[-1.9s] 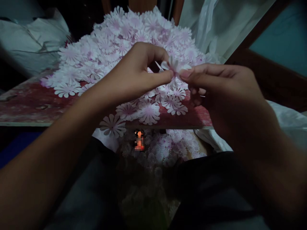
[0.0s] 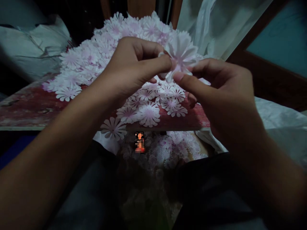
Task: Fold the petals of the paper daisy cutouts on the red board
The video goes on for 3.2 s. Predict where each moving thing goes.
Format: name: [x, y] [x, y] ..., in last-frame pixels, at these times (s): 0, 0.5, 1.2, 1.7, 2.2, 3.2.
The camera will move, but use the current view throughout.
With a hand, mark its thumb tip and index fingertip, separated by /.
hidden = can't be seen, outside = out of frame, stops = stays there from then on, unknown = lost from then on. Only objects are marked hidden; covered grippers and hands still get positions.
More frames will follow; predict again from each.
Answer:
white and pink paper daisy: [179, 60] [180, 64] [177, 76] [176, 54] [177, 60] [173, 45]
left hand: [173, 67]/[172, 75] [179, 70]/[169, 82] [178, 77]/[170, 87] [173, 59]/[167, 74] [174, 63]/[168, 78] [175, 47]/[165, 67]
right hand: [181, 72]/[181, 78] [193, 69]/[185, 80] [190, 72]/[185, 85] [172, 72]/[181, 80] [187, 68]/[183, 82] [174, 70]/[176, 75]

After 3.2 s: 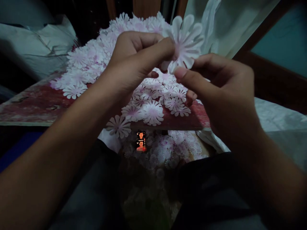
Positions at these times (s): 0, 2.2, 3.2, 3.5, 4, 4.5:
white and pink paper daisy: [181, 46] [182, 61] [178, 68] [180, 74] hidden hidden
left hand: [182, 48]/[172, 67] [177, 67]/[165, 76] [185, 65]/[174, 69] [180, 73]/[169, 84] [200, 89]/[184, 107] [177, 88]/[168, 91]

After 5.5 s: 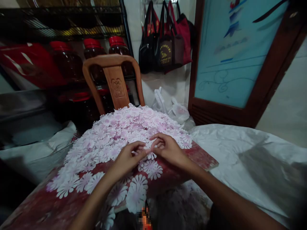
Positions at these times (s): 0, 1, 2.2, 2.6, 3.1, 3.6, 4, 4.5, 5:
white and pink paper daisy: [150, 149] [157, 165] [143, 149] [144, 150] [148, 155] [149, 156] [148, 154] stops
left hand: [150, 148]/[148, 147] [163, 169]/[155, 176] [149, 151]/[142, 149] [149, 150]/[140, 157] [152, 155]/[148, 160] [153, 156]/[151, 159] [150, 154]/[148, 155] [151, 153]/[147, 151] [148, 149]/[145, 150]
right hand: [153, 150]/[150, 142] [159, 148]/[157, 147] [147, 149]/[150, 150] [147, 151]/[149, 146] [148, 148]/[149, 148] [147, 151]/[149, 149] [149, 148]/[150, 148] stops

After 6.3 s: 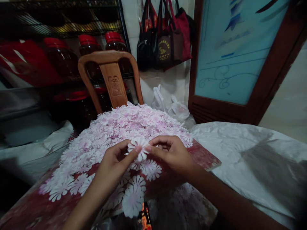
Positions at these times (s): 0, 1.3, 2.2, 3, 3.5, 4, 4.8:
white and pink paper daisy: [140, 148] [158, 169] [160, 178] hidden hidden hidden hidden
white and pink paper daisy: hidden [137, 144] [139, 166] [142, 168] [140, 161] [140, 159] [134, 159]
left hand: [145, 150]/[135, 156] [138, 146]/[132, 156] [145, 173]/[137, 169] [139, 174]/[138, 174] [139, 152]/[132, 163] [137, 149]/[130, 161] [138, 152]/[132, 154]
right hand: [143, 151]/[147, 149] [147, 149]/[156, 163] [154, 161]/[163, 167] [148, 165]/[151, 170] [143, 166]/[144, 165] [145, 163]/[146, 162] unknown

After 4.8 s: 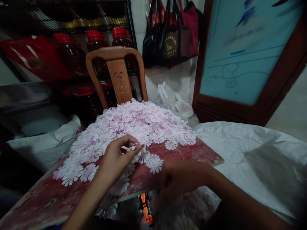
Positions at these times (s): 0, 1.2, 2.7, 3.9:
white and pink paper daisy: [140, 152] [142, 143] [140, 135] [138, 150]
left hand: [144, 145]/[138, 147] [143, 140]/[137, 149] [137, 136]/[135, 144] [140, 154]/[129, 158]

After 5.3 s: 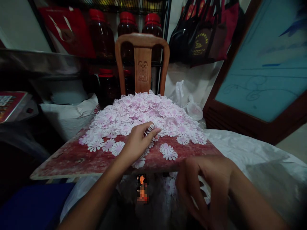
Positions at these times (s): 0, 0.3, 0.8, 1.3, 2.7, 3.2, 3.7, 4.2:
white and pink paper daisy: [153, 131] [155, 133] [164, 135] [201, 160] hidden hidden hidden hidden
white and pink paper daisy: hidden hidden hidden hidden [166, 143] [166, 140] [165, 170] hidden
white and pink paper daisy: hidden hidden hidden hidden hidden hidden [158, 129] [164, 137]
left hand: [161, 129]/[155, 138] [159, 132]/[156, 134] [167, 136]/[165, 128] [148, 133]/[147, 135] [165, 146]/[166, 136] [160, 131]/[156, 136] [157, 129]/[149, 125] [168, 136]/[164, 138]
right hand: outside/[207, 221] [167, 141]/[166, 142] [167, 140]/[168, 139] [181, 135]/[191, 155] [165, 139]/[163, 139] [166, 145]/[167, 133] [163, 171]/[165, 171] [165, 147]/[165, 144]

